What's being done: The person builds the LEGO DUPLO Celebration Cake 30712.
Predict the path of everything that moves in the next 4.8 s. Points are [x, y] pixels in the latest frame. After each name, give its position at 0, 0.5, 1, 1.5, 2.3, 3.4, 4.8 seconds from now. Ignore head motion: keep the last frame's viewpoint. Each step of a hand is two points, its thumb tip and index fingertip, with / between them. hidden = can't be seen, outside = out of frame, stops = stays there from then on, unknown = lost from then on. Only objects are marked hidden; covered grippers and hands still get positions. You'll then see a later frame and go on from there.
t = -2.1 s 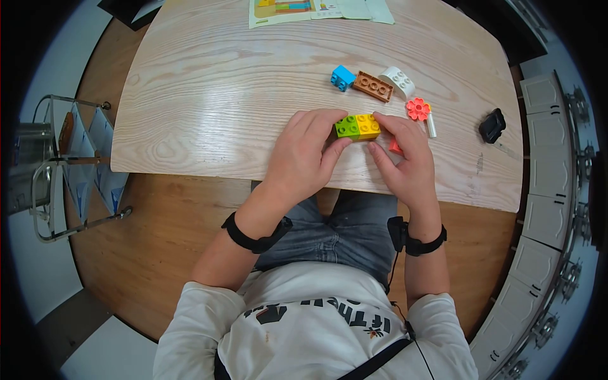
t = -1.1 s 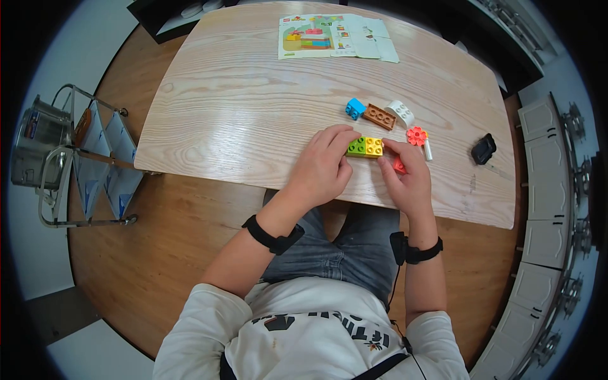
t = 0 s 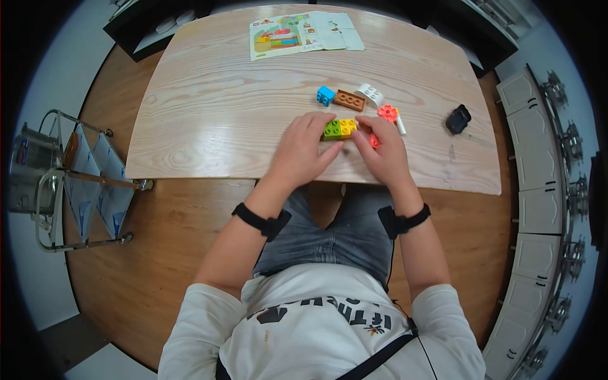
blue square brick: [325, 96] [325, 96] [327, 93] [333, 128] stops
left hand: [336, 143]/[332, 116] [324, 128]/[314, 111] [330, 103]/[316, 89] [336, 142]/[329, 122] [337, 144]/[333, 122] [335, 141]/[328, 114] [334, 141]/[333, 115]
right hand: [354, 135]/[359, 120] [372, 129]/[375, 122] [364, 135]/[366, 125] [364, 136]/[364, 128] [354, 145]/[359, 118] [359, 139]/[361, 128] [377, 149]/[381, 128]

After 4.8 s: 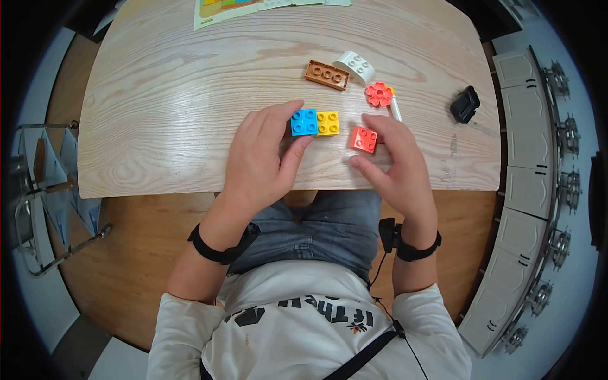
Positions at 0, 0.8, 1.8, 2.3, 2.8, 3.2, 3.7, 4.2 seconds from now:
coral square brick: [364, 140] [328, 123] [329, 124] [327, 126] [328, 127] [329, 127] [323, 135] hidden
brown rectangular plate: [327, 75] [327, 75] [327, 75] [327, 75] [330, 99] [335, 112] [317, 118] [314, 124]
right hand: [363, 148]/[369, 119] [333, 139]/[316, 100] [325, 146]/[324, 104] [348, 126]/[338, 83] [338, 118]/[341, 102] [344, 123]/[343, 94] [335, 141]/[325, 121] [322, 141]/[314, 127]

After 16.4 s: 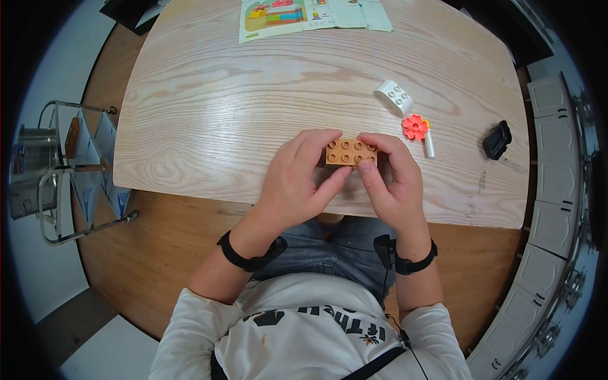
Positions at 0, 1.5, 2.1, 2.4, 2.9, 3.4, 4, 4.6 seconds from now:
coral flower piece: [414, 126] [414, 126] [414, 126] [414, 126] [416, 126] [418, 139] [441, 128] [372, 138]
white candle with yellow tip: [428, 142] [428, 142] [428, 142] [428, 142] [428, 142] [429, 158] [450, 149] [446, 157]
right hand: [358, 163]/[362, 136] [360, 167]/[365, 138] [354, 170]/[363, 137] [361, 167]/[370, 137] [411, 131]/[419, 109] [410, 143]/[415, 129] [437, 133]/[440, 121] [371, 154]/[367, 127]

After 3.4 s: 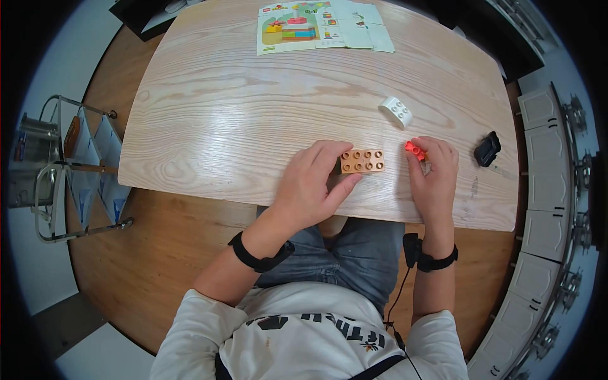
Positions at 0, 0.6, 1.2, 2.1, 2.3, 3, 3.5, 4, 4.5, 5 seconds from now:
brown rectangular plate: [362, 161] [362, 161] [364, 161] [364, 162] [357, 164] [348, 162] [345, 160] [354, 160] stops
coral flower piece: [416, 150] [436, 141] [379, 147] [369, 149] [365, 154] [361, 160] [358, 157] [371, 157] [365, 155] [365, 155]
white candle with yellow tip: [427, 166] [445, 158] [444, 164] stops
right hand: [410, 153]/[414, 140] [433, 144]/[436, 133] [379, 159]/[379, 135] [384, 158]/[377, 143] [374, 168]/[369, 152] [355, 180]/[365, 169] [352, 179]/[359, 165] [357, 177]/[370, 166] [354, 175]/[367, 169] [390, 158]/[405, 125]

